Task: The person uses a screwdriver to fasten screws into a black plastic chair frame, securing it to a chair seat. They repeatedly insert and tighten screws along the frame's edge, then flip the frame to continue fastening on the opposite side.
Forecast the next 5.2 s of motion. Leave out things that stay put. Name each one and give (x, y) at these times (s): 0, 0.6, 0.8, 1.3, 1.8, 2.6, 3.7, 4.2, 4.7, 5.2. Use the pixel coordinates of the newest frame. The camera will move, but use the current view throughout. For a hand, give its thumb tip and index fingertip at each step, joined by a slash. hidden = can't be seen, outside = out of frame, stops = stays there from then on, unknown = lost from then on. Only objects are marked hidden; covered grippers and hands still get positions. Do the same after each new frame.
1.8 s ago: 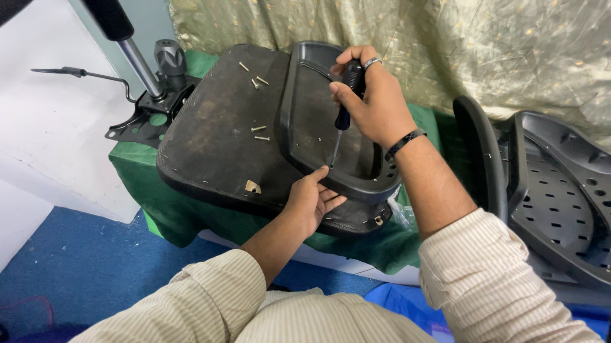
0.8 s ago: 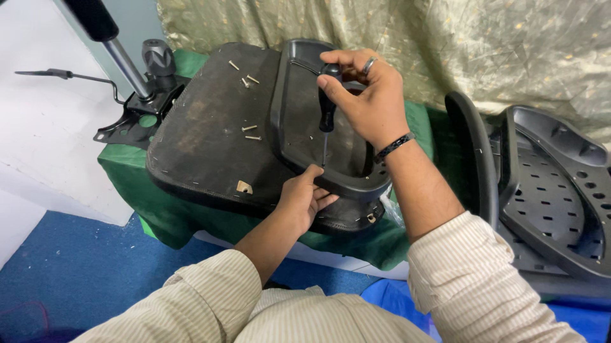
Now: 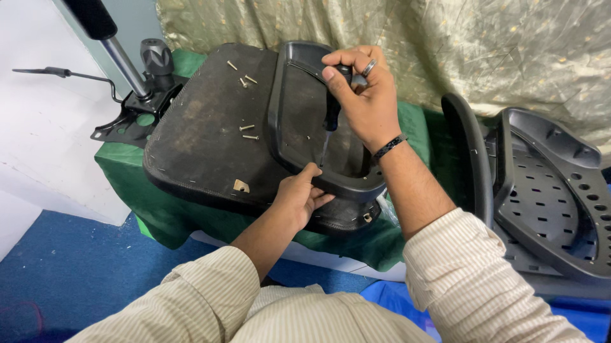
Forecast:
black-handled screwdriver: (333, 111) (331, 111) (331, 114) (336, 109) (326, 111) (334, 107) (338, 112) (370, 91) (386, 85) (397, 86)
small dark screw: (320, 167) (321, 168) (322, 165) (322, 163) (321, 164) (320, 164) (321, 165) (330, 141) (329, 133) (329, 131)
left hand: (319, 169)/(322, 176) (317, 170)/(320, 176) (317, 169)/(318, 175) (318, 170)/(319, 175) (317, 169)/(319, 177) (317, 169)/(320, 175) (319, 169)/(324, 176) (319, 170)/(325, 177) (318, 174)/(306, 184) (323, 134)/(325, 127)
right hand: (333, 74)/(330, 61) (336, 76)/(327, 55) (329, 80)/(327, 64) (342, 72)/(338, 59) (329, 72)/(328, 61) (339, 72)/(337, 57) (345, 75)/(342, 63) (389, 57)/(407, 29) (414, 48)/(436, 26) (432, 51)/(453, 29)

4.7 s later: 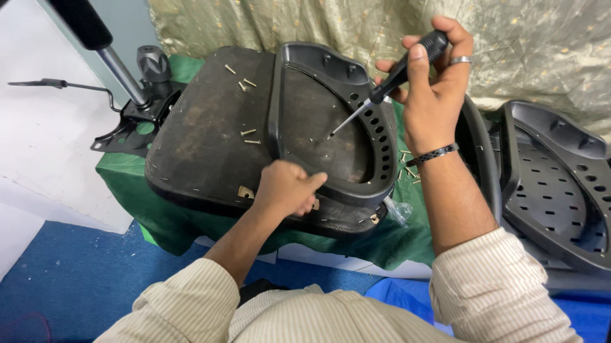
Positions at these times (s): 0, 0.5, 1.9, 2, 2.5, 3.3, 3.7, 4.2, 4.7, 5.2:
black-handled screwdriver: (387, 86) (398, 86) (428, 108) (420, 110) (373, 122) (343, 126) (336, 126) (354, 124) (350, 128) (347, 128)
black plastic armrest frame: (332, 124) (332, 124) (324, 122) (322, 123) (312, 122) stops
small dark screw: (329, 136) (331, 133) (310, 145) stops
left hand: (320, 178)/(309, 187) (325, 137)/(326, 129) (350, 188)/(354, 189) (347, 191)/(343, 187) (333, 188)/(324, 191) (331, 189)/(321, 186) (329, 183)/(322, 189) (323, 177)/(329, 183) (328, 186)/(329, 186) (330, 185)/(328, 187)
right hand: (415, 47)/(437, 24) (433, 50)/(455, 26) (457, 77)/(487, 57) (446, 77)/(474, 57) (375, 92)/(393, 63) (331, 108)/(337, 68) (332, 116)/(322, 75) (349, 88)/(356, 66) (344, 91)/(346, 81) (338, 96)/(339, 81)

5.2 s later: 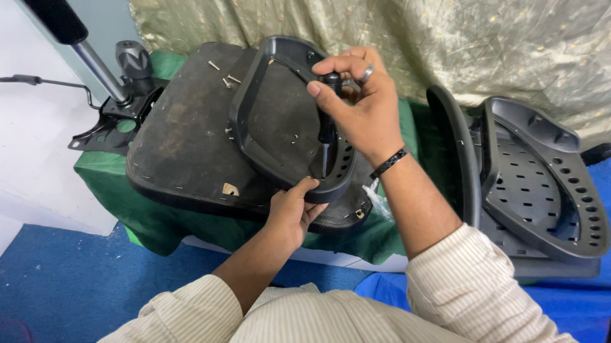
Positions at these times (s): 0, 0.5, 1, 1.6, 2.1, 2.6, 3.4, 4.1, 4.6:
right hand: (318, 89)/(318, 73) (329, 88)/(330, 65) (344, 75)/(336, 66) (337, 86)/(337, 68) (340, 79)/(333, 69) (332, 82)/(326, 70) (339, 85)/(337, 71) (339, 75)/(334, 62) (333, 80)/(336, 63)

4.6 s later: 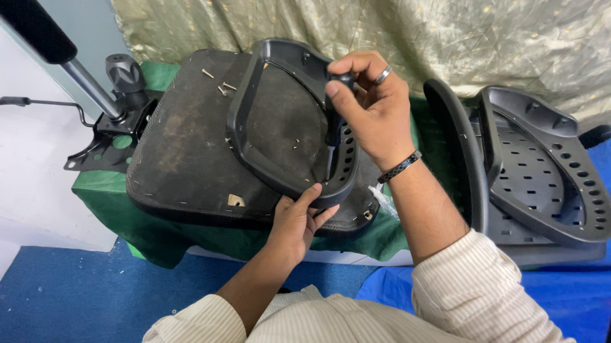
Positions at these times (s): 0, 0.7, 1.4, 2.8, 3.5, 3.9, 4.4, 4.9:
black-handled screwdriver: (334, 123) (339, 123) (378, 82) (363, 138) (349, 151) (403, 177) (398, 178) (391, 192)
black plastic armrest frame: (294, 123) (297, 124) (294, 125) (292, 126) (302, 131) (307, 128) (302, 124) (297, 128)
left hand: (318, 186)/(322, 190) (318, 187)/(318, 185) (316, 187)/(320, 184) (314, 189)/(314, 189) (285, 191)/(282, 184) (254, 154)/(258, 157) (250, 168)/(248, 168) (235, 163)/(242, 163)
right hand: (334, 87)/(336, 70) (340, 89)/(342, 65) (351, 76)/(353, 72) (299, 145)/(298, 142) (343, 167)/(330, 160) (321, 186)/(320, 158) (323, 181)/(320, 134) (301, 182)/(321, 159)

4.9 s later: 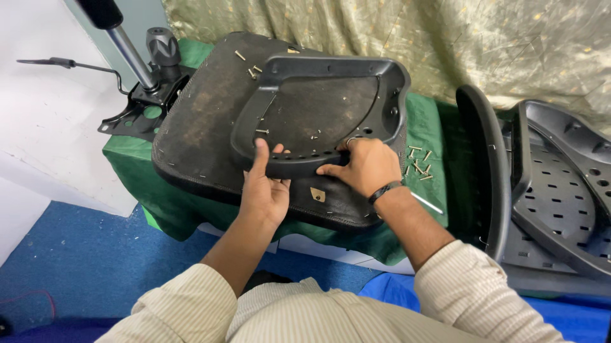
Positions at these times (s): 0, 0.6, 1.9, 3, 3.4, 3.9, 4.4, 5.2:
black-handled screwdriver: (411, 193) (389, 154) (338, 91) (333, 86) (342, 89) (341, 92) stops
black plastic armrest frame: (323, 116) (328, 115) (327, 116) (328, 117) (328, 117) (326, 118) (329, 119) (340, 123)
left hand: (257, 144)/(264, 146) (308, 155)/(297, 160) (305, 153)/(298, 163) (308, 156)/(298, 167) (293, 142)/(305, 159) (303, 153)/(304, 160) stops
right hand: (320, 171)/(343, 151) (353, 90)/(369, 114) (338, 81)/(367, 22) (331, 84)/(344, 25) (341, 84)/(363, 32) (349, 64)/(356, 35) (345, 54)/(349, 35) (348, 60)/(352, 38)

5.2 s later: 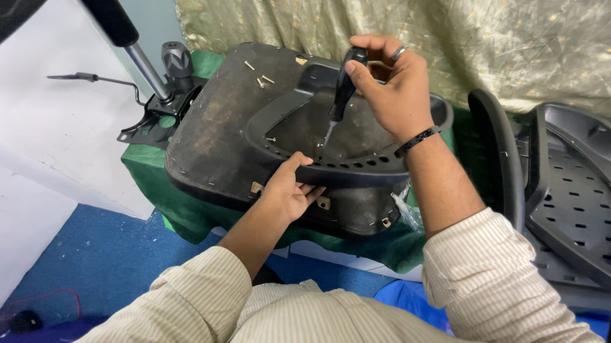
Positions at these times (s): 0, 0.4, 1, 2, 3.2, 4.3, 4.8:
black plastic armrest frame: (344, 128) (348, 131) (336, 126) (335, 124) stops
right hand: (349, 67)/(352, 45) (350, 68)/(361, 49) (373, 68)/(380, 53) (345, 53)/(352, 37) (352, 56)/(359, 35) (358, 52)/(360, 35) (359, 40)/(362, 27)

